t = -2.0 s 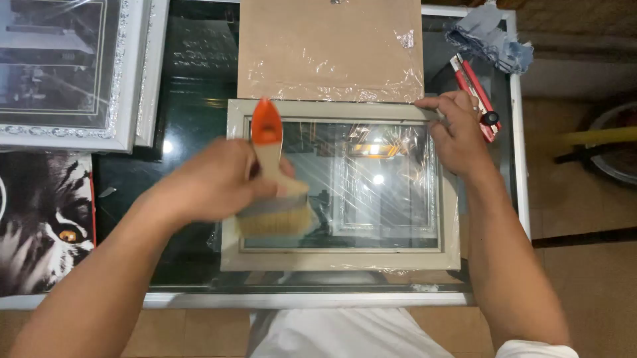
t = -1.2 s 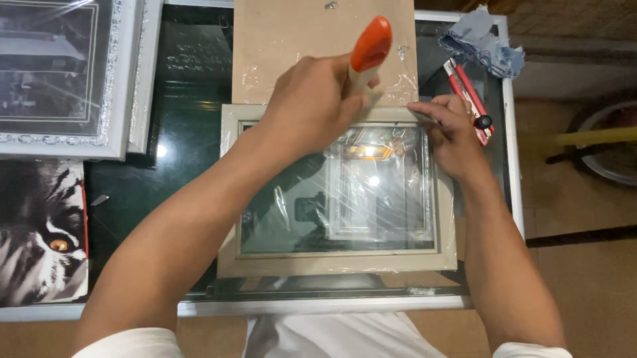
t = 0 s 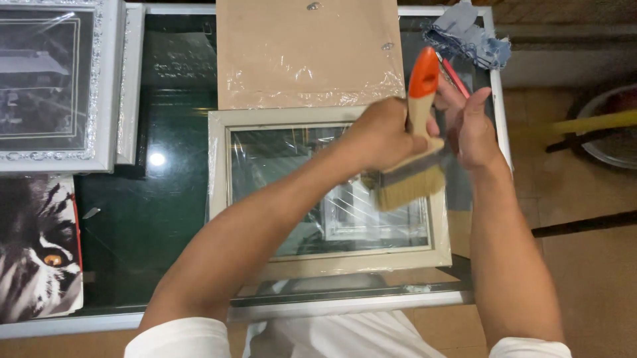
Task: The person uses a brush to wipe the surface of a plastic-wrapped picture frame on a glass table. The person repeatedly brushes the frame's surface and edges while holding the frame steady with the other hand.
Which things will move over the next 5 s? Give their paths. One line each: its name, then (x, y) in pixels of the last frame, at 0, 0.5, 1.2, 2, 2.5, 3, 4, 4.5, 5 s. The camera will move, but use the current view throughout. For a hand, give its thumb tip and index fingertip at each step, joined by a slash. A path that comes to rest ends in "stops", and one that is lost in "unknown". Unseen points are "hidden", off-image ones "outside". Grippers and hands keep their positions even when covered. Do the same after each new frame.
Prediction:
paintbrush with orange-tipped handle: (417, 134) (329, 106) (260, 236) (366, 306) (383, 211) (442, 203) (198, 102) (223, 163) (270, 232)
left hand: (424, 147)/(432, 140) (343, 109)/(349, 90) (255, 266)/(277, 243) (351, 318)/(363, 323) (374, 213)/(397, 212) (449, 219)/(451, 222) (211, 100)/(216, 88) (225, 188)/(247, 167) (290, 243)/(289, 239)
right hand: (493, 91)/(424, 69) (418, 118)/(416, 81) (416, 120)/(406, 101) (415, 121)/(404, 101) (446, 99)/(407, 95) (492, 101)/(444, 63) (413, 111)/(412, 85) (416, 118)/(407, 103) (416, 119)/(407, 103)

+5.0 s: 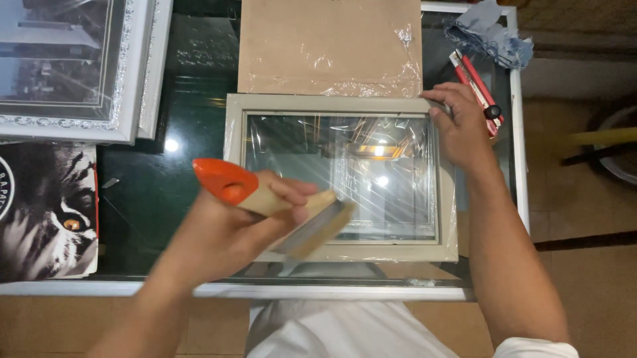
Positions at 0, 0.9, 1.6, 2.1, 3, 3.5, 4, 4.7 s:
paintbrush with orange-tipped handle: (282, 206) (192, 201) (186, 214) (362, 195) (322, 180) (313, 148) (272, 131) (233, 188)
left hand: (300, 218)/(300, 214) (204, 206)/(195, 195) (203, 217)/(200, 215) (372, 198)/(367, 188) (336, 184)/(335, 173) (329, 156)/(327, 145) (281, 131)/(279, 126) (235, 191)/(246, 170)

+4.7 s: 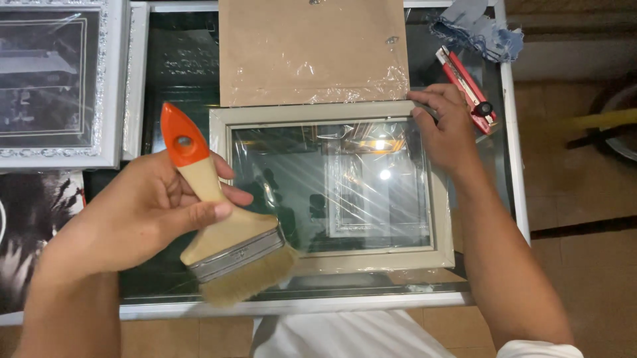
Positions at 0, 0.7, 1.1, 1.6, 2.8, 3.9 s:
paintbrush with orange-tipped handle: (216, 209) (280, 159) (322, 112) (360, 168) (441, 153) (260, 205)
left hand: (218, 212)/(229, 189) (291, 166)/(297, 148) (332, 116)/(332, 96) (364, 172)/(363, 154) (452, 152)/(438, 135) (267, 208)/(269, 170)
right hand: (417, 114)/(411, 99) (422, 117)/(411, 100) (420, 116)/(406, 101) (414, 113)/(408, 99) (501, 90)/(446, 63) (407, 123)/(416, 83)

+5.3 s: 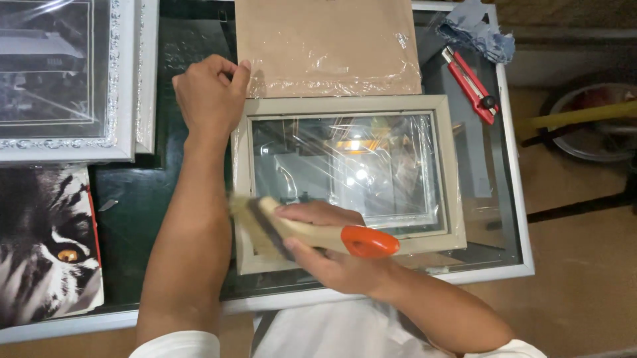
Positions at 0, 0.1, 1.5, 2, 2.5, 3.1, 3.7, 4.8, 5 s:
paintbrush with orange-tipped handle: (302, 234) (352, 228) (327, 171) (519, 143) (378, 109) (473, 108) (426, 120) (533, 144) (405, 162)
left hand: (243, 64)/(235, 83) (243, 67)/(235, 81) (248, 66)/(236, 80) (249, 67)/(237, 84) (243, 69)/(234, 83) (245, 76)/(240, 85) (248, 79)/(240, 83) (252, 75)/(242, 87) (252, 75)/(242, 87)
right hand: (293, 243)/(284, 212) (339, 234)/(330, 205) (307, 180)/(302, 146) (499, 145)/(499, 124) (361, 120)/(359, 91) (455, 107)/(467, 85) (411, 119)/(408, 101) (525, 141)/(521, 128) (385, 167)/(380, 143)

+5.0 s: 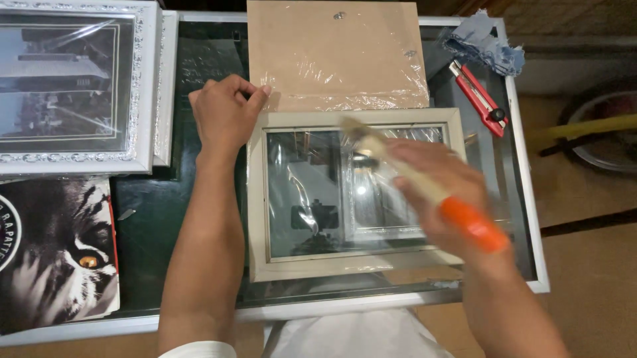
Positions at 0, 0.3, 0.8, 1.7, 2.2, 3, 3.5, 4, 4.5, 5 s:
paintbrush with orange-tipped handle: (413, 177) (308, 236) (335, 182) (440, 233) (442, 284) (501, 253) (455, 236) (356, 205) (482, 187) (319, 132)
right hand: (394, 181)/(389, 158) (310, 250)/(283, 230) (327, 193)/(310, 171) (431, 250)/(410, 227) (443, 312)/(407, 281) (499, 269)/(476, 238) (446, 233)/(447, 219) (346, 209)/(347, 189) (456, 188)/(462, 167) (289, 149)/(298, 117)

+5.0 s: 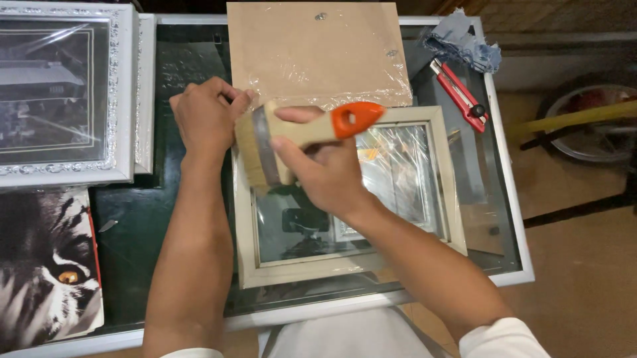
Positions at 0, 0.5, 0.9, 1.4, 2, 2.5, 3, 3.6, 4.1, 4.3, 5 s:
paintbrush with orange-tipped handle: (302, 134) (534, 112) (470, 201) (392, 152) (343, 169) (300, 143) (297, 268) (531, 201) (437, 191) (514, 169) (511, 113)
right hand: (272, 151)/(280, 120) (511, 118)/(518, 90) (468, 218)/(448, 201) (382, 159)/(372, 146) (330, 176)/(315, 167) (299, 162)/(274, 141) (290, 287)/(265, 253) (508, 197)/(533, 177) (414, 189)/(420, 170) (498, 168)/(501, 147) (494, 115)/(497, 89)

